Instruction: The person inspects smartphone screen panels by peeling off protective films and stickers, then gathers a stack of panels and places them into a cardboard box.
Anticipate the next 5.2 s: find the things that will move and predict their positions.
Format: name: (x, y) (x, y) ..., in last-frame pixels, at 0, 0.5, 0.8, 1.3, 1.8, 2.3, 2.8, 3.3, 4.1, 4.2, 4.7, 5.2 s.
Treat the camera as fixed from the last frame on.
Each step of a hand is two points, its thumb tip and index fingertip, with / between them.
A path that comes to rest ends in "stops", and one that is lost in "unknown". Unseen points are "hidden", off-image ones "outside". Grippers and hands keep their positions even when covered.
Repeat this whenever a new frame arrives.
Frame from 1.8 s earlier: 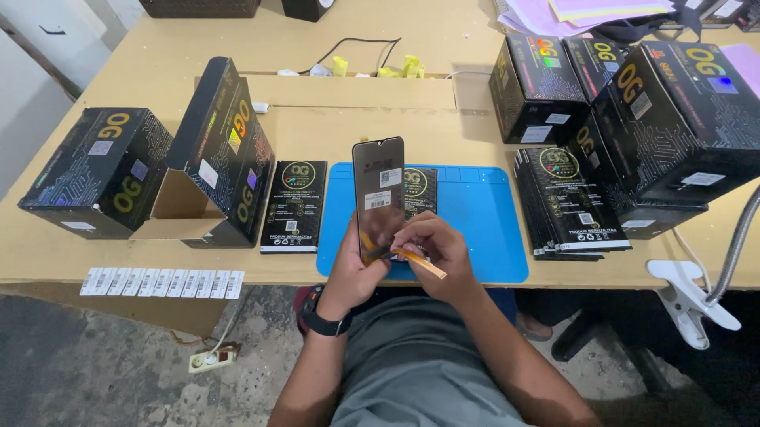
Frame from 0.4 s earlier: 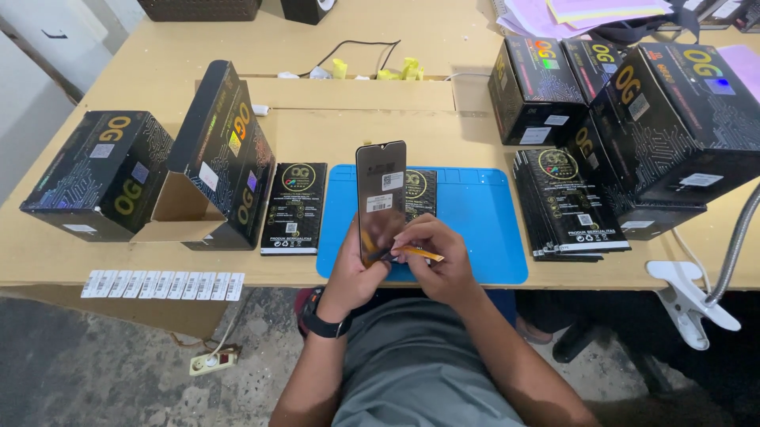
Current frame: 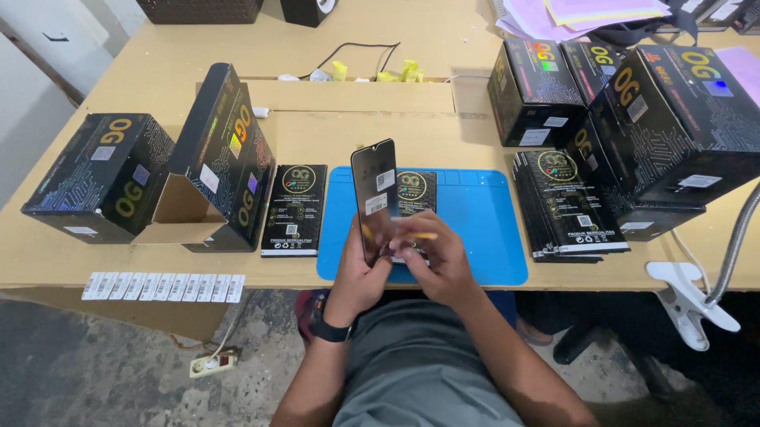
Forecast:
smartphone screen panel with orange flex cable: (375, 200) (446, 191) (499, 189) (499, 189) (523, 197) (509, 192) hidden hidden hidden hidden hidden hidden
black OG packaging sleeve: (414, 196) (414, 196) (399, 213) (397, 218) (403, 242) (440, 249) (444, 224) (540, 191) (577, 194) stops
black OG packaging sleeve: (296, 210) (296, 210) (296, 210) (296, 210) (296, 210) (296, 210) (296, 210) (296, 210) (296, 210) (296, 210) (302, 203) (410, 216)
left hand: (389, 257)/(392, 206) (421, 257)/(414, 185) (430, 262)/(409, 197) (416, 247)/(388, 205) (387, 277)/(399, 209) (422, 290)/(426, 208) (445, 272)/(417, 185) (503, 282)/(484, 205) (351, 240)/(338, 214) (342, 242)/(342, 217) (327, 234)/(323, 211) (404, 254)/(412, 240)
right hand: (407, 246)/(396, 224) (438, 236)/(436, 208) (488, 222)/(488, 198) (490, 221)/(492, 194) (511, 229)/(520, 206) (493, 228)/(496, 206) (488, 250)/(489, 207) (568, 255)/(557, 242) (608, 233)/(609, 216) (608, 233)/(611, 214) (606, 235)/(611, 216) (537, 280)/(532, 259)

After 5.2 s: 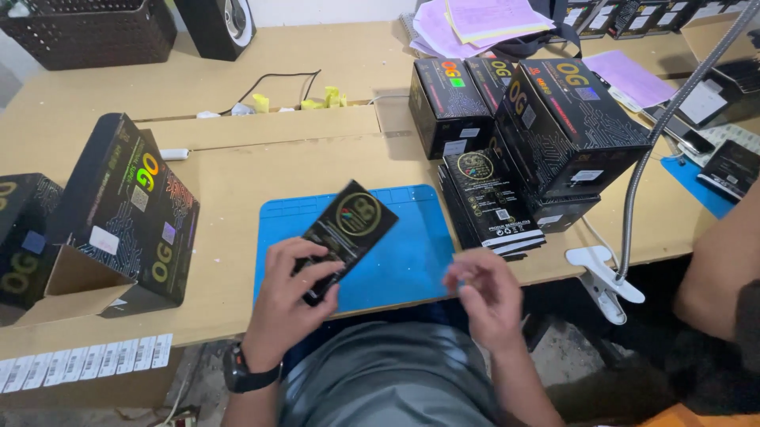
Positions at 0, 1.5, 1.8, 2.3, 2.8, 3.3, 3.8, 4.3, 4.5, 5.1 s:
black OG packaging sleeve: (338, 241) (371, 271) (321, 266) (257, 248) (228, 244) (228, 253) stops
smartphone screen panel with orange flex cable: hidden hidden (408, 255) (397, 224) (393, 235) (390, 276) (399, 294) (328, 223) (327, 227) (324, 228)
left hand: (336, 280)/(340, 265) (333, 292)/(335, 236) (293, 301)/(275, 239) (275, 290)/(192, 255) (256, 287)/(241, 264) (315, 295)/(311, 265) (372, 314)/(394, 277) (339, 276)/(316, 214) (333, 282)/(311, 217) (332, 292)/(309, 215)
right hand: (463, 285)/(456, 266) (404, 273)/(396, 279) (424, 258)/(413, 263) (436, 242)/(422, 231) (433, 249)/(420, 237) (434, 251)/(421, 243) (429, 252)/(416, 240) (376, 264)/(368, 254) (371, 281)/(354, 258) (362, 297)/(344, 282)

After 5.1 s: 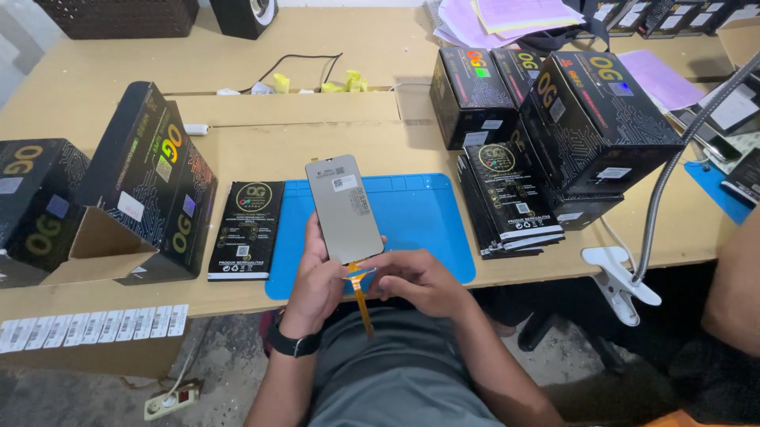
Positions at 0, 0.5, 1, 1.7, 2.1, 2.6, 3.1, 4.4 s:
left hand: (349, 274)/(330, 197) (346, 271)/(334, 197) (346, 260)/(336, 198) (345, 259)/(335, 197) (342, 255)/(323, 198) stops
right hand: (380, 281)/(361, 265) (377, 283)/(360, 272) (377, 283)/(362, 275) (375, 285)/(360, 274) (376, 288)/(362, 285) stops

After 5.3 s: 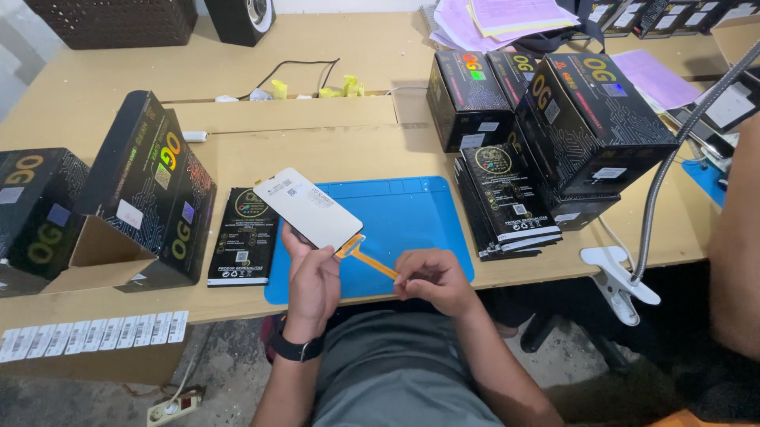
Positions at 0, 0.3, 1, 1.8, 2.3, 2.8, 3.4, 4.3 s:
smartphone screen panel with orange flex cable: (309, 210) (324, 209) (353, 213) (350, 216) (339, 221) (338, 223) (340, 218) (350, 220)
left hand: (330, 246)/(290, 206) (341, 252)/(308, 208) (370, 276)/(343, 206) (371, 269)/(338, 204) (372, 275)/(331, 208) (366, 280)/(325, 211) (369, 277)/(326, 207) (372, 279)/(335, 207)
right hand: (404, 286)/(397, 281) (399, 290)/(390, 274) (386, 283)/(374, 250) (385, 282)/(371, 256) (390, 299)/(381, 268) (175, 400)/(167, 350) (156, 367)/(121, 347) (350, 222)/(371, 223)

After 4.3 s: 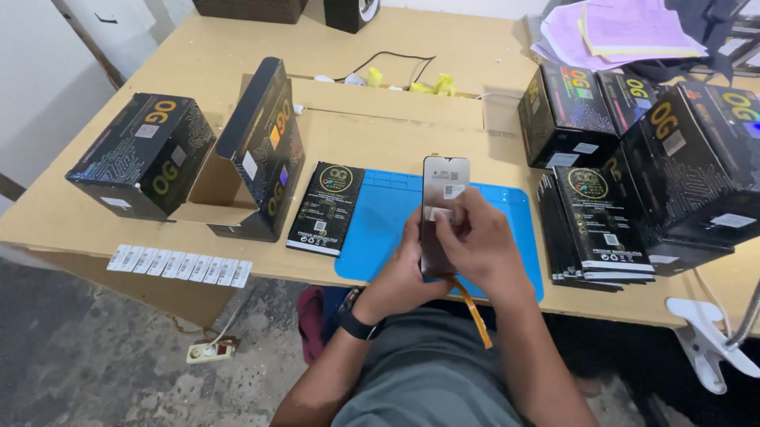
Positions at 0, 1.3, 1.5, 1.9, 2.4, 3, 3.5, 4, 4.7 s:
smartphone screen panel with orange flex cable: (443, 213) (431, 208) (418, 202) (421, 202) (471, 213) (505, 218) (503, 218) (502, 221) (498, 222)
left hand: (458, 275)/(431, 198) (443, 262)/(415, 194) (440, 249)/(403, 188) (438, 249)/(409, 192) (455, 253)/(456, 214) (229, 261)/(237, 243) (147, 298)/(110, 264) (175, 298)/(177, 264) (204, 309)/(228, 281)
right hand: (440, 215)/(462, 221) (463, 234)/(493, 240) (456, 262)/(459, 244) (436, 264)/(438, 223) (448, 257)/(451, 221) (497, 252)/(492, 238) (497, 254)/(494, 241) (495, 256)/(492, 238) (492, 256)/(488, 237)

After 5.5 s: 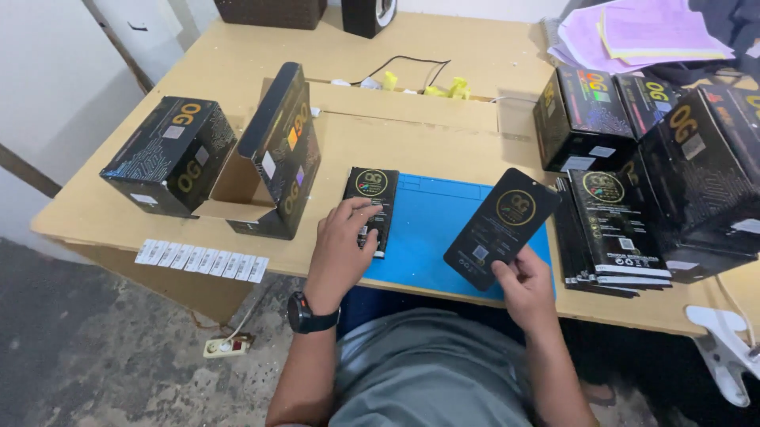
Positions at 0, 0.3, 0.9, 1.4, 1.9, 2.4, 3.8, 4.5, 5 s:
black OG packaging sleeve: (368, 208) (370, 206) (413, 227) (415, 236) (429, 253) (459, 261) (635, 222) (636, 221) (501, 218)
smartphone screen panel with orange flex cable: (502, 229) (504, 230) (536, 228) (552, 226) (546, 222) (534, 239) hidden hidden hidden
stack of panels in black sleeves: (607, 231) (607, 231) (607, 231) (607, 231) (607, 231) (607, 231) (607, 231) (615, 228) (494, 193)
left hand: (375, 231)/(380, 208) (402, 235)/(358, 194) (397, 271)/(398, 204) (395, 272)/(404, 216) (404, 286)/(423, 234) (436, 295)/(445, 240) (630, 280)/(626, 219) (642, 259)/(602, 204) (491, 256)/(464, 179)
right hand: (497, 257)/(490, 249) (496, 257)/(489, 247) (522, 257)/(523, 241) (531, 255)/(538, 240) (520, 257)/(525, 239) (536, 264)/(513, 247) (669, 259)/(682, 255) (674, 260)/(655, 260) (513, 264)/(548, 199)

